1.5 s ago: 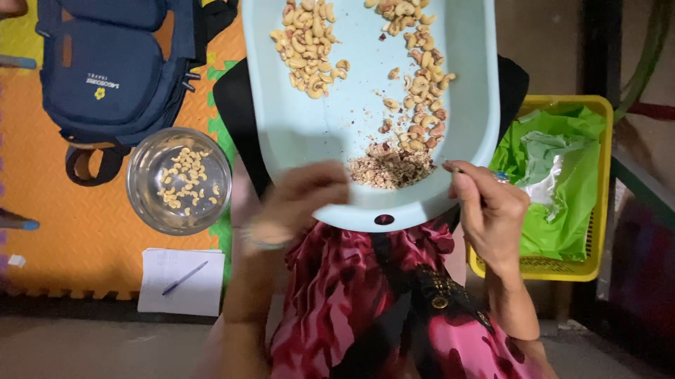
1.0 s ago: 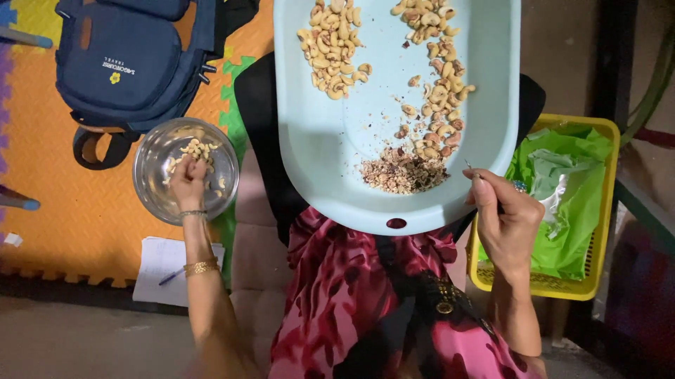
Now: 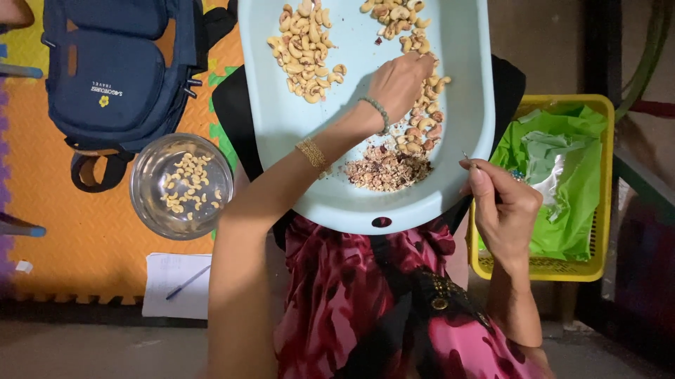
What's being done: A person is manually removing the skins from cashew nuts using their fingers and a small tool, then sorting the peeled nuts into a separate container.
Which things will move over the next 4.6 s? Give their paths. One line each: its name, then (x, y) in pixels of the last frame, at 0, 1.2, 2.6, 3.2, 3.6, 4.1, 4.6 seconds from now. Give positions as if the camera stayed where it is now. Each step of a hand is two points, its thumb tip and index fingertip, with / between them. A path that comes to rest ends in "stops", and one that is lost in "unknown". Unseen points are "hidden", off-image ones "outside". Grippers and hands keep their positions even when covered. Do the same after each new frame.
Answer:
small peeling knife: (471, 165) (469, 162) (447, 168) (442, 172) (434, 170) (427, 168) (436, 169)
cashew nut: hidden (428, 87) (432, 149) (423, 154) (415, 153) (409, 152) (406, 153)
left hand: (408, 73)/(422, 71) (420, 99)/(434, 81) (424, 166)/(431, 147) (416, 171)/(422, 154) (409, 171)/(412, 155) (400, 170)/(403, 154) (392, 156)/(405, 144)
right hand: (474, 171)/(468, 161) (471, 167)/(464, 158) (450, 173)/(442, 165) (440, 174)/(436, 169) (434, 170)/(431, 164) (428, 167)/(426, 161) (438, 172)/(426, 167)

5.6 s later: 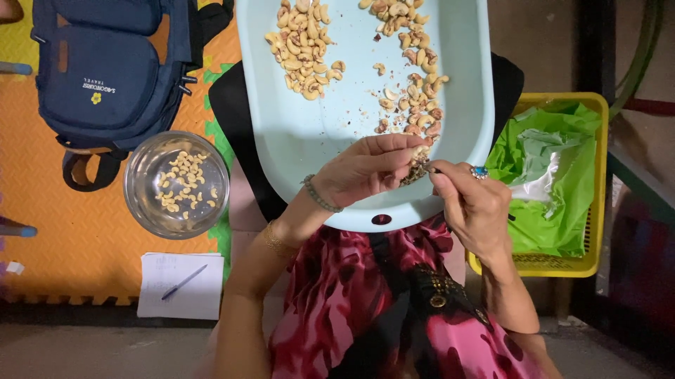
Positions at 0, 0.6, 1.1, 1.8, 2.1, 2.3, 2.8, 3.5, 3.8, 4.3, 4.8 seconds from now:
small peeling knife: (436, 171) (435, 166) (443, 164) (437, 166) (438, 171) (452, 173) (438, 179) (453, 184) (462, 180) (478, 170) (479, 169)
cashew nut: (420, 152) (417, 149) (415, 151) (413, 153) (416, 156) (424, 163) (419, 168) (421, 172) (411, 168) (173, 168) hidden
left hand: (403, 153)/(421, 142) (401, 157)/(415, 143) (399, 155)/(413, 141) (399, 156)/(414, 143) (400, 159)/(416, 148) (407, 167)/(422, 157) (408, 173)/(416, 158) (410, 181)/(417, 160) (404, 178)/(409, 151) (179, 170)/(167, 161) (336, 84)/(343, 64)
right hand: (437, 174)/(429, 169) (433, 170)/(427, 161) (446, 169)/(439, 153) (443, 169)/(429, 164) (439, 173)/(426, 171) (416, 174)/(430, 158) (425, 172)/(428, 175) (418, 187)/(428, 175) (432, 180)/(435, 163) (455, 167)/(456, 156) (458, 174)/(462, 157)

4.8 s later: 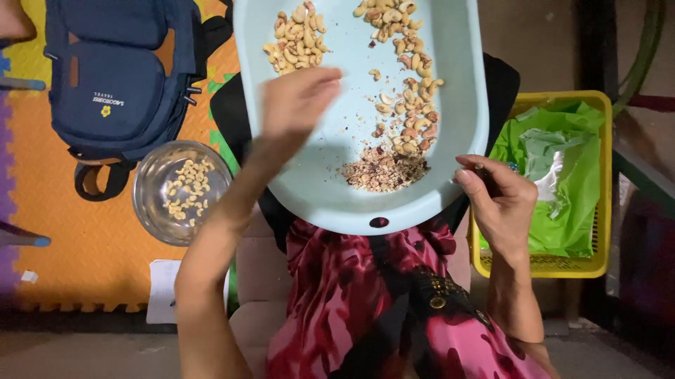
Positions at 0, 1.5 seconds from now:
small peeling knife: (480, 169) (435, 151)
left hand: (334, 90)/(340, 70) (413, 143)/(430, 128)
right hand: (458, 175)/(462, 158) (436, 158)/(427, 144)

